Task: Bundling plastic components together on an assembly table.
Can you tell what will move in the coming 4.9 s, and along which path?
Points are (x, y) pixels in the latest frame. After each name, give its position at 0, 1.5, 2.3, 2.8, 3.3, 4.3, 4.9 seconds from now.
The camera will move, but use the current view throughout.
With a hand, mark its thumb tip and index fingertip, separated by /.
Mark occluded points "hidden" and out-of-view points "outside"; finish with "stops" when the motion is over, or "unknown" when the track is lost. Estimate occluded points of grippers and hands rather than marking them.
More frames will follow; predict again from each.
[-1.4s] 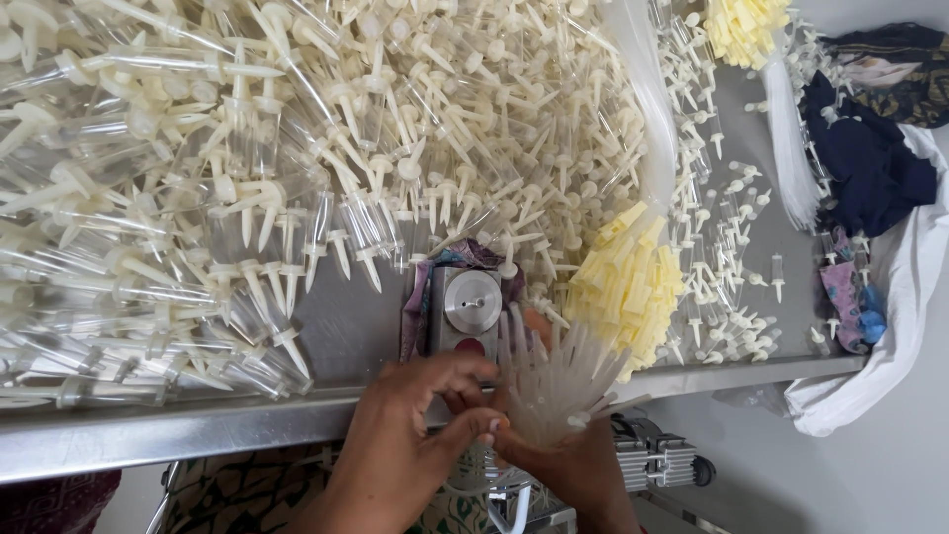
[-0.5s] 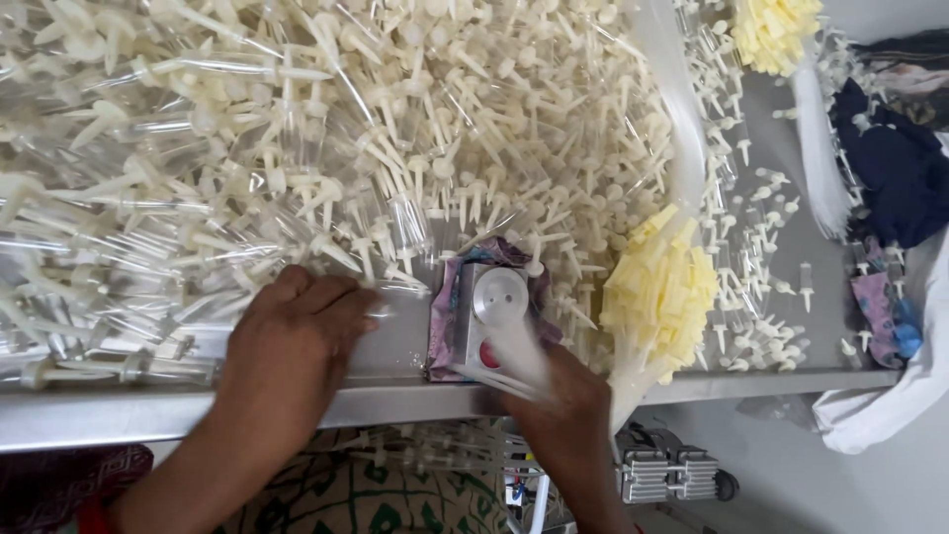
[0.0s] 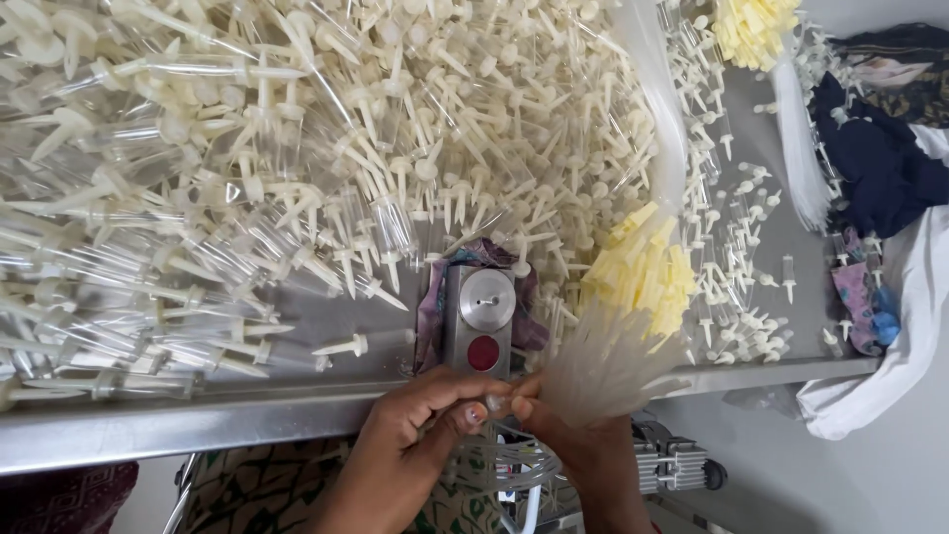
bundle of translucent tubes: (590, 383) (596, 390) (577, 384) (579, 376) (551, 389) (591, 381) (632, 368)
clear drip chamber with spike: (338, 350) (490, 401) hidden hidden hidden hidden hidden
clear drip chamber with spike: hidden hidden hidden (459, 375) (447, 431) hidden hidden
clear drip chamber with spike: hidden hidden hidden hidden (340, 304) (494, 399) hidden
left hand: (478, 416)/(499, 390) (486, 414)/(503, 392) (421, 388)/(456, 360) (451, 399)/(466, 359) (459, 425)/(480, 403) (482, 409)/(503, 388) (473, 450)/(490, 408)
right hand: (523, 405)/(521, 395) (525, 403)/(523, 394) (516, 406)/(524, 394) (513, 390)/(516, 382) (498, 418)/(500, 404) (521, 395)/(520, 382) (552, 378)/(552, 359)

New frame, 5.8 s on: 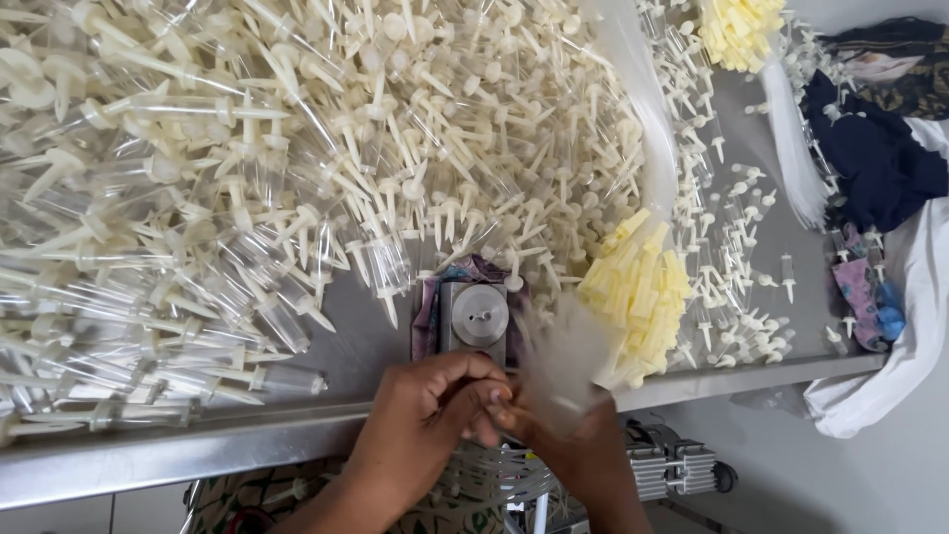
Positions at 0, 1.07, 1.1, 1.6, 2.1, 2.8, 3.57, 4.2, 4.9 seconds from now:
bundle of translucent tubes: (564, 378) (573, 386) (569, 389) (565, 410) (547, 375) (585, 395) (546, 415) (587, 392) (592, 391)
clear drip chamber with spike: (381, 280) (381, 280) (381, 280) (381, 280) (386, 309) (480, 408) hidden hidden hidden
clear drip chamber with spike: hidden hidden hidden hidden hidden (314, 311) (314, 311) (485, 401) (492, 410)
left hand: (495, 385)/(503, 389) (473, 420)/(493, 392) (471, 421)/(491, 393) (485, 368)/(502, 323) (382, 345)/(395, 272) (478, 417)/(502, 395) (475, 434)/(480, 425) (471, 409)/(487, 370) (475, 420)/(498, 396)
right hand: (508, 412)/(520, 390) (512, 409)/(510, 404) (510, 410)/(508, 406) (515, 429)/(512, 395) (508, 394)/(516, 390) (518, 414)/(517, 399) (491, 446)/(498, 439) (516, 403)/(516, 391) (528, 409)/(525, 395)

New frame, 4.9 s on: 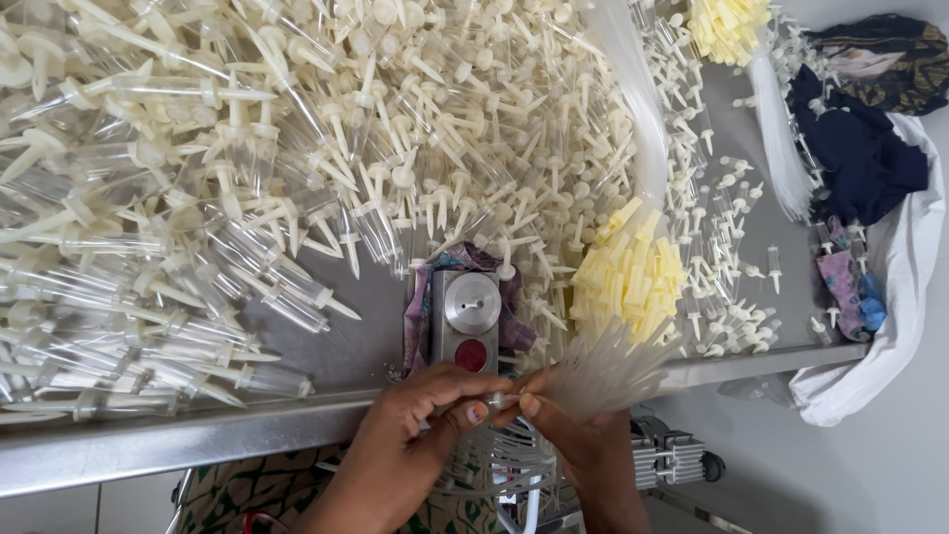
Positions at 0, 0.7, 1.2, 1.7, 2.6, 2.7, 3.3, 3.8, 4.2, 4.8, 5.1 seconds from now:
bundle of translucent tubes: (593, 383) (541, 393) (586, 387) (534, 411) (580, 379) (583, 381) (546, 394) (522, 358) (570, 389) (544, 391) (558, 387)
clear drip chamber with spike: (294, 309) (407, 363) (485, 400) hidden hidden hidden hidden hidden hidden hidden hidden
clear drip chamber with spike: (308, 289) (308, 289) (308, 289) (308, 289) (484, 396) (484, 398) hidden hidden hidden hidden hidden
clear drip chamber with spike: hidden hidden hidden hidden hidden hidden hidden hidden (480, 400) (449, 432) (448, 412)
left hand: (478, 412)/(501, 388) (291, 360)/(313, 315) (481, 414)/(497, 386) (486, 427)/(490, 416) (473, 407)/(494, 385) (466, 405)/(497, 386) (477, 417)/(480, 414) (299, 316)/(305, 260) (470, 409)/(494, 389) (459, 440)/(482, 416) (453, 427)/(472, 387)
right hand: (529, 401)/(526, 387) (495, 427)/(503, 416) (516, 401)/(515, 389) (488, 440)/(498, 420) (512, 398)/(510, 385) (515, 399)/(513, 385) (489, 427)/(491, 415) (494, 386)/(501, 356) (510, 403)/(507, 397) (489, 419)/(492, 410) (503, 409)/(503, 402)

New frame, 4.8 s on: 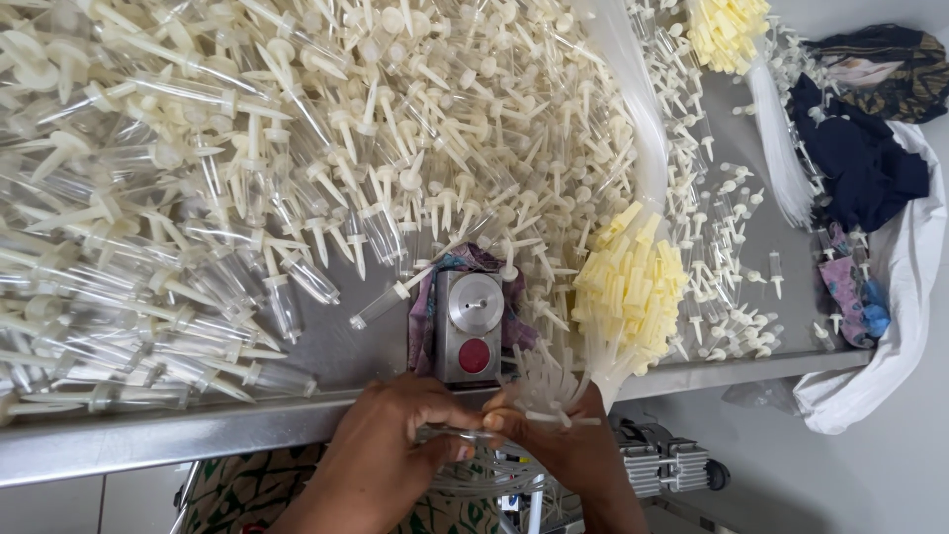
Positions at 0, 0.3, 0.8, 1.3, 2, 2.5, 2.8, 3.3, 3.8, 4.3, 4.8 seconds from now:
bundle of translucent tubes: (546, 393) (560, 389) (524, 398) (510, 373) (562, 387) (591, 373) (529, 410) (528, 364) (570, 392) (561, 386) (581, 366)
clear drip chamber with spike: (452, 433) (451, 413) hidden hidden hidden hidden hidden hidden hidden hidden hidden
clear drip chamber with spike: (385, 301) (385, 301) (385, 301) (393, 282) (471, 401) hidden hidden hidden hidden hidden hidden
clear drip chamber with spike: hidden hidden hidden hidden (284, 307) (284, 307) (284, 307) (377, 358) (473, 410) hidden hidden
left hand: (462, 441)/(485, 417) (456, 428)/(474, 389) (476, 413)/(482, 400) (352, 323)/(373, 274) (462, 415)/(484, 386) (459, 475)/(455, 457) (472, 457)/(477, 441) (287, 343)/(306, 307) (463, 419)/(486, 398) (449, 460)/(445, 438) (300, 324)/(226, 192)
right hand: (491, 421)/(495, 412) (505, 411)/(505, 404) (486, 431)/(491, 418) (498, 393)/(507, 371) (501, 399)/(500, 394) (527, 385)/(528, 383) (498, 432)/(499, 422) (499, 384)/(506, 366) (503, 415)/(502, 406) (504, 410)/(499, 398) (540, 394)/(548, 391)

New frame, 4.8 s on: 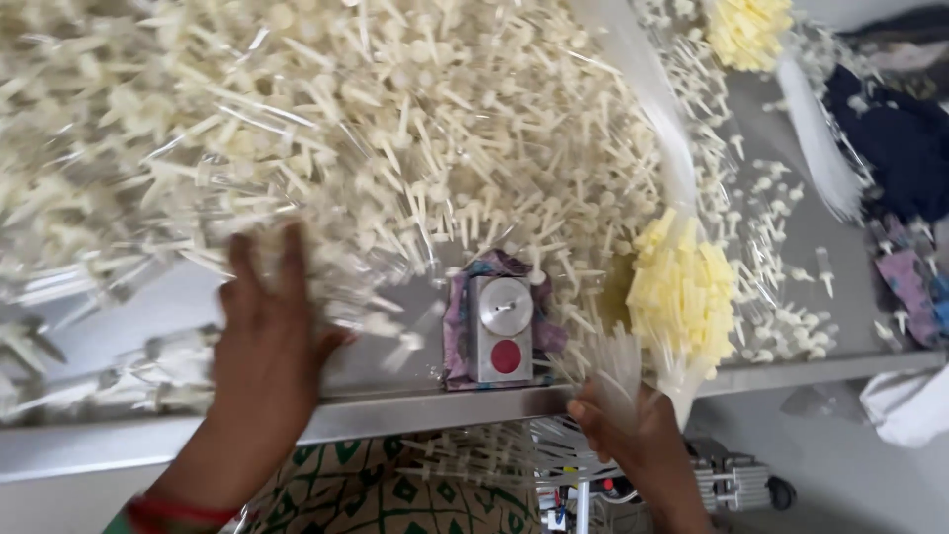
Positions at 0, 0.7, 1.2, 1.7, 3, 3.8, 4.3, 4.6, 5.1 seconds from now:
bundle of translucent tubes: (618, 378) (588, 396) (627, 407) (632, 424) (627, 422) (609, 413) (617, 390) (615, 390) (619, 374)
clear drip chamber with spike: hidden hidden (510, 403) (539, 427) hidden hidden hidden hidden hidden
clear drip chamber with spike: hidden hidden (460, 348) (460, 348) (533, 417) hidden hidden hidden hidden
left hand: (346, 336)/(283, 218) (443, 369)/(418, 355) (506, 412)/(504, 372) (529, 432)/(550, 413) (524, 433)/(539, 412) (421, 376)/(420, 343) (389, 402)/(395, 371) (322, 382)/(337, 344) (184, 306)/(190, 267)
right hand: (576, 406)/(586, 403) (550, 410)/(556, 403) (566, 426)/(567, 410) (568, 435)/(570, 428) (561, 430)/(556, 423) (557, 418)/(566, 419) (563, 400)/(569, 395) (560, 399)/(566, 396) (526, 379)/(530, 367)

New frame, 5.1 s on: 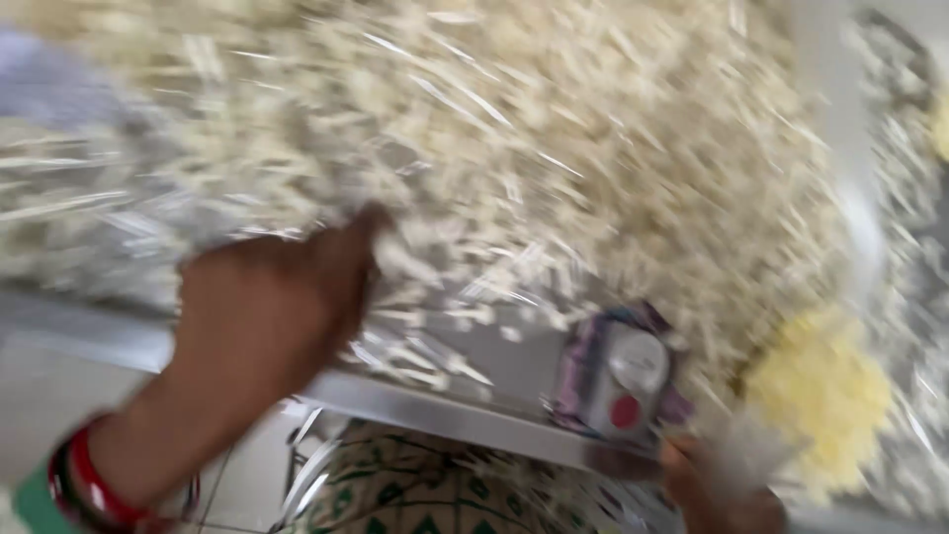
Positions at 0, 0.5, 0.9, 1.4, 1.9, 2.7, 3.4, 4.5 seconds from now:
bundle of translucent tubes: (738, 452) (676, 417) (692, 459) (730, 493) (692, 494) (709, 457) (637, 504) (747, 492)
clear drip chamber with spike: hidden hidden hidden (590, 430) (602, 466) hidden hidden hidden
clear drip chamber with spike: hidden hidden hidden (568, 342) (568, 342) (595, 403) (585, 471) hidden
clear drip chamber with spike: hidden hidden hidden hidden hidden hidden (506, 338) (635, 467)
left hand: (357, 257)/(372, 220) (187, 151)/(214, 146) (458, 355)/(492, 330) (588, 453)/(615, 418) (569, 477)/(615, 451) (585, 413)/(607, 399) (583, 485)/(607, 460) (617, 469)/(645, 460)
right hand: (626, 420)/(631, 408) (615, 425)/(623, 413) (643, 460)/(651, 453) (649, 470)/(649, 460) (630, 484)/(628, 474) (642, 461)/(644, 448) (599, 505)/(607, 494) (663, 479)/(655, 463)

